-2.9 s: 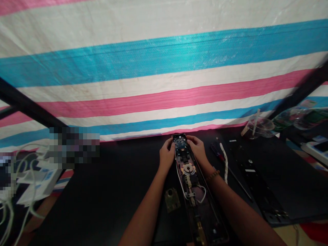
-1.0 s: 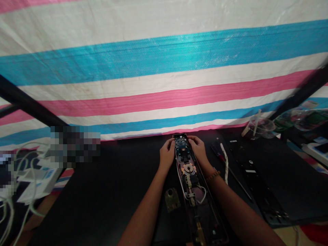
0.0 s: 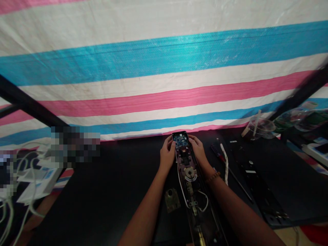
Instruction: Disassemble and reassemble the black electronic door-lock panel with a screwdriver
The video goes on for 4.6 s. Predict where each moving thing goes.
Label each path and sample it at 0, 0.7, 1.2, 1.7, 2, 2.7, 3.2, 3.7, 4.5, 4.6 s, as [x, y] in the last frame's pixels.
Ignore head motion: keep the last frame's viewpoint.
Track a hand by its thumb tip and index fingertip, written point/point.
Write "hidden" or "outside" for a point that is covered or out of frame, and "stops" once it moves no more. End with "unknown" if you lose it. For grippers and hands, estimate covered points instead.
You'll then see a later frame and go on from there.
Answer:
left hand: [174, 141]/[174, 136] [175, 142]/[173, 135] [176, 143]/[172, 134] [176, 142]/[173, 135] [176, 143]/[172, 135] [180, 165]/[180, 161] [183, 170]/[183, 164] [177, 165]/[175, 160] [182, 168]/[181, 162] [182, 168]/[181, 162]
right hand: [190, 139]/[187, 137] [191, 138]/[188, 135] [190, 139]/[186, 139] [180, 162]/[180, 163] [177, 160]/[179, 163] [182, 165]/[181, 164] stops

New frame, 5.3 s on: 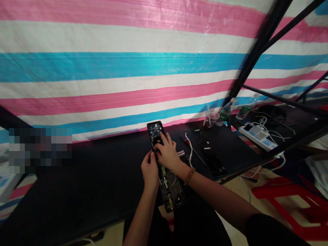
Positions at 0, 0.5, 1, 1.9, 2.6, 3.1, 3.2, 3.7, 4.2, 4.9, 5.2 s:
right hand: [158, 152]/[155, 150] [153, 145]/[151, 139] [153, 146]/[152, 143] [153, 134]/[155, 133] [153, 133]/[153, 133] stops

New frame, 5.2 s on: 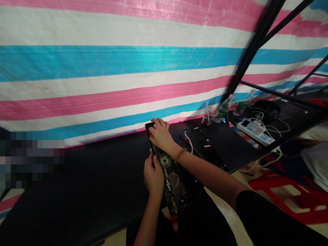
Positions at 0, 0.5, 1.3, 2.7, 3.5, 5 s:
left hand: [155, 157]/[154, 151] [155, 156]/[154, 151] [155, 156]/[154, 151] [155, 158]/[152, 151] [157, 164]/[152, 156] [147, 178]/[146, 171]
right hand: [152, 134]/[150, 133] [151, 134]/[150, 134] [154, 131]/[152, 132] [156, 145]/[150, 137] [152, 136]/[151, 138] [187, 157]/[186, 153]

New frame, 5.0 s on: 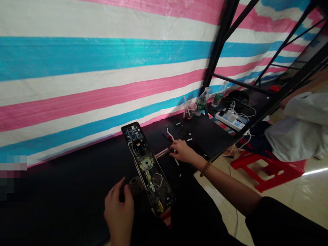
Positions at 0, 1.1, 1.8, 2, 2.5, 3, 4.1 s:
metal plate with round hole: [136, 186] [137, 184] [150, 166] [150, 166] stops
white wrapped connector cable: [173, 141] [173, 141] [175, 148] [175, 148] [170, 149] hidden hidden
left hand: [128, 186]/[127, 179] [134, 182]/[132, 179] [147, 165]/[145, 160] [146, 166]/[144, 160] [146, 167]/[146, 161] [152, 170]/[139, 159] [153, 170]/[142, 161]
right hand: [170, 154]/[169, 151] [143, 167]/[148, 163] [164, 128]/[167, 126] [161, 129]/[164, 128] [154, 126]/[152, 127] [142, 138]/[141, 138] [143, 140]/[140, 138]

